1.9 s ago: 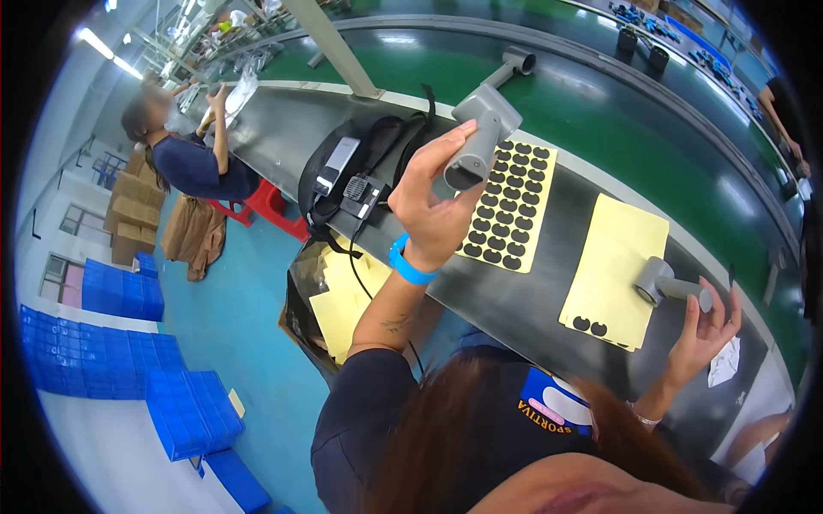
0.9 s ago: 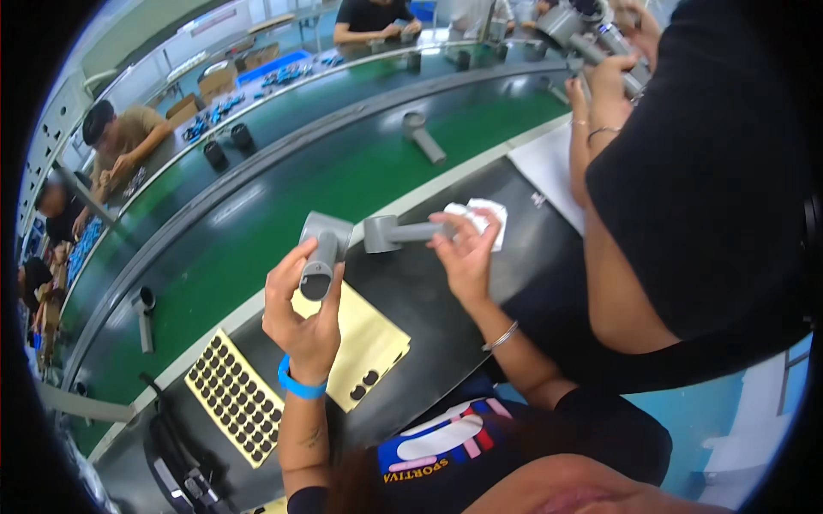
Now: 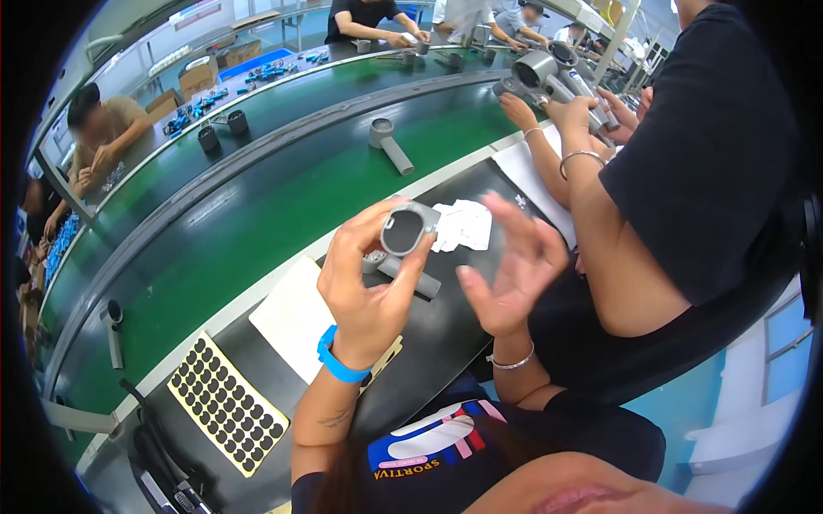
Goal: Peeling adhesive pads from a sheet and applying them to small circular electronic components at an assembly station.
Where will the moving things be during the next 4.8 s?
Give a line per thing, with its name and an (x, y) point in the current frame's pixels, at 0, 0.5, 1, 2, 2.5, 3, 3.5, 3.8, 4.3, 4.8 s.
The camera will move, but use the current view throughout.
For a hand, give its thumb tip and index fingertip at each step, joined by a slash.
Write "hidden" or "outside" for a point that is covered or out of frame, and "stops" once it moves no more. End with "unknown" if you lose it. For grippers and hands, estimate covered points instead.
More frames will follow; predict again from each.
gray handheld fan: (408, 229) (451, 243) (528, 225) (481, 213) (495, 218) (490, 215) (502, 214) (511, 199) (518, 200) (507, 197)
black oval adhesive pad: hidden hidden (593, 183) (518, 184) (530, 190) (526, 190) hidden hidden hidden (584, 212)
left hand: (427, 240)/(394, 219) (472, 262)/(438, 203) (469, 272)/(453, 190) (469, 247)/(480, 201) (474, 250)/(500, 207) (471, 250)/(499, 206) (411, 199)/(407, 156) (378, 195)/(361, 155) (386, 208)/(375, 169) (114, 426)/(87, 392)
right hand: (463, 263)/(537, 225) (460, 246)/(512, 196) (490, 245)/(574, 203) (461, 247)/(518, 202) (470, 250)/(527, 211) (464, 246)/(522, 209) (502, 243)/(532, 211) (502, 234)/(547, 215) (505, 229)/(557, 224) (526, 212)/(577, 219)

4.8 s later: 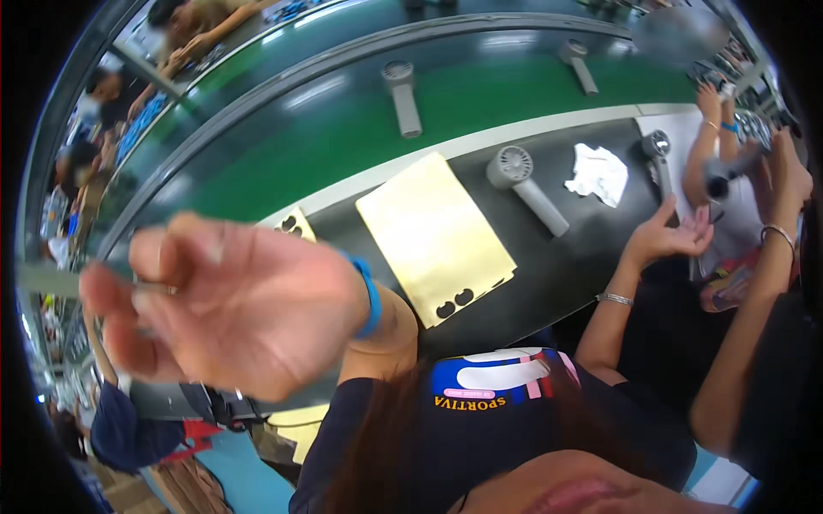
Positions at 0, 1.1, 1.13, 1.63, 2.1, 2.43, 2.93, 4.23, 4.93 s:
gray handheld fan: (527, 189) (527, 189) (527, 189) (534, 181) (535, 170) stops
gray handheld fan: (403, 96) (343, 118) (341, 121) (367, 137) (394, 205) (416, 225) (431, 228) (437, 232) (438, 229)
black oval adhesive pad: (716, 217) (549, 132) (549, 130) (548, 163) (545, 199) (482, 242) (481, 252) (473, 258) (472, 255)
left hand: (154, 327)/(119, 278) (372, 111)/(348, 98) (370, 120)/(343, 109) (394, 151)/(387, 128) (417, 217)/(391, 187) (441, 246)/(423, 211) (459, 269)/(448, 228) (465, 272)/(461, 232) unknown
right hand: (666, 189)/(709, 221) (559, 165)/(577, 144) (547, 171)/(568, 143) (546, 208)/(571, 174) (556, 209)/(560, 196) (499, 245)/(501, 229) (498, 246)/(492, 238) (489, 252)/(498, 191) (487, 250)/(499, 191)

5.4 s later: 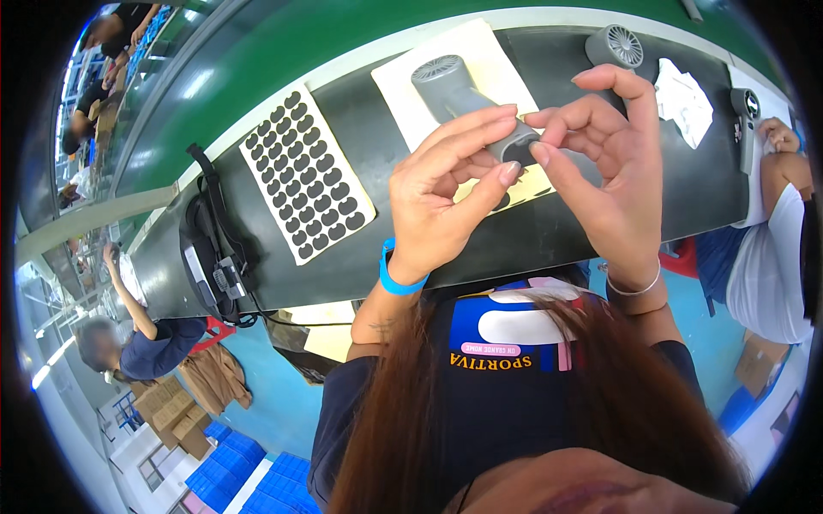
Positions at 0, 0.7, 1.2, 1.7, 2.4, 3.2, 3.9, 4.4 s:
gray handheld fan: (473, 107) (469, 106) (331, 17) outside (173, 125) stops
gray handheld fan: outside outside outside outside outside (447, 104) (445, 131) (453, 139)
black oval adhesive pad: (519, 153) (514, 153) (333, 26) hidden hidden hidden hidden hidden
black oval adhesive pad: (496, 201) (496, 201) (496, 201) (496, 201) (515, 195) (532, 138) (494, 183) (488, 191)
left hand: (511, 171)/(510, 121) (505, 167)/(504, 121) (364, 21)/(341, 14) (361, 15)/(361, 1) outside (462, 150)/(431, 83) (471, 178)/(449, 138) (486, 213)/(470, 152)
right hand: (540, 151)/(572, 76) (534, 148)/(576, 81) (519, 136)/(523, 106) (513, 199)/(516, 191) (532, 190)/(535, 183) (561, 148)/(572, 109) (524, 182)/(553, 88) (519, 185)/(542, 113)

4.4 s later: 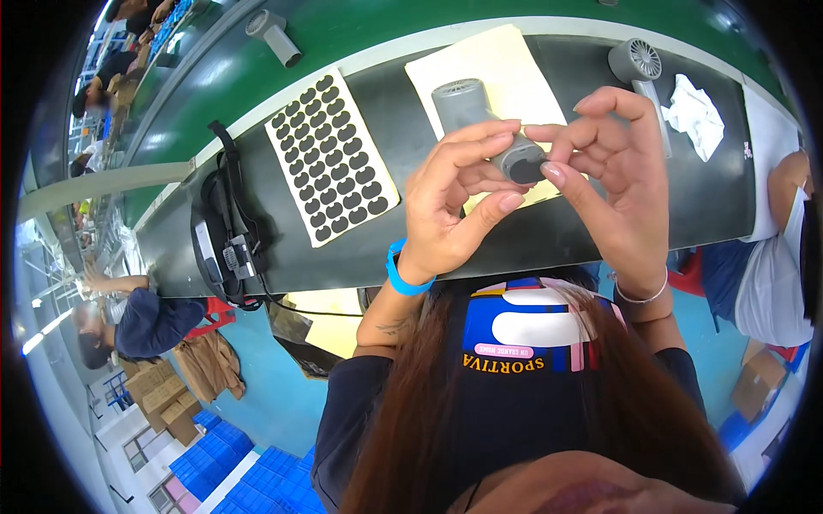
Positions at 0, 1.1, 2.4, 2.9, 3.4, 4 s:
gray handheld fan: (486, 128) (488, 122) (400, 70) (371, 24) outside outside
black oval adhesive pad: (527, 168) (527, 160) (383, 86) hidden hidden hidden
black oval adhesive pad: (495, 206) (495, 206) (495, 206) (495, 206) (495, 206) (517, 185)
left hand: (518, 196)/(507, 137) (509, 177)/(511, 140) (375, 83)/(369, 78) outside (478, 143)/(473, 120) outside
right hand: (552, 170)/(577, 105) (554, 161)/(581, 107) (539, 135)/(569, 82) (511, 179)/(508, 169) (511, 209)/(514, 201) (530, 185)/(533, 180)

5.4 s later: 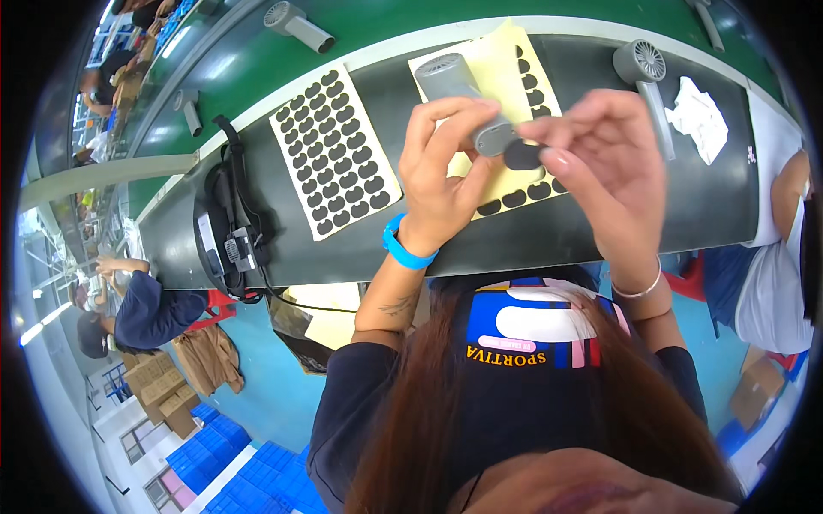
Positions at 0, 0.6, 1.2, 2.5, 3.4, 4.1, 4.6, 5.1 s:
gray handheld fan: (463, 100) (470, 107) (484, 104) (492, 105) (219, 290) (222, 202) outside outside
yellow backing sheet: (491, 90) (491, 90) (491, 90) (491, 90) (510, 89) (563, 132) (606, 119) (538, 61)
black oval adhesive pad: (522, 155) (518, 150) (520, 152) (524, 158) (238, 285) (237, 173) outside hidden
left hand: (497, 149)/(488, 104) (514, 175)/(510, 116) (512, 165)/(515, 117) (514, 166)/(523, 129) (252, 290)/(215, 286) (256, 190)/(217, 177) outside (457, 15)/outside
right hand: (550, 159)/(570, 112) (543, 147)/(569, 111) (548, 147)/(574, 111) (553, 152)/(574, 116) (557, 99)/(548, 86) (634, 112)/(615, 105) (673, 132)/(656, 125) (605, 97)/(600, 67)

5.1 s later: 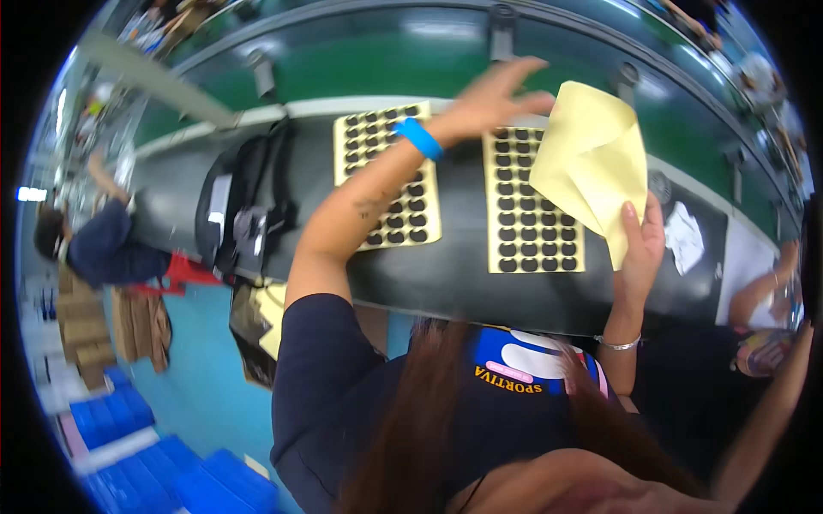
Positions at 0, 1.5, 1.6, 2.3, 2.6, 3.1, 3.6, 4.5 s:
gray handheld fan: (658, 188) (658, 188) (658, 188) (658, 188) (658, 188) (638, 210) (642, 214) (648, 215)
gray handheld fan: (626, 80) (626, 80) (626, 80) (558, 85) (512, 148) (504, 188) (514, 182) (526, 183)
left hand: (548, 107)/(538, 64) (432, 164)/(432, 134) (453, 161)/(455, 132) (545, 125)/(565, 90) (543, 150)/(537, 131) (545, 173)/(538, 171) (547, 140)/(552, 154) (533, 134)/(546, 146)

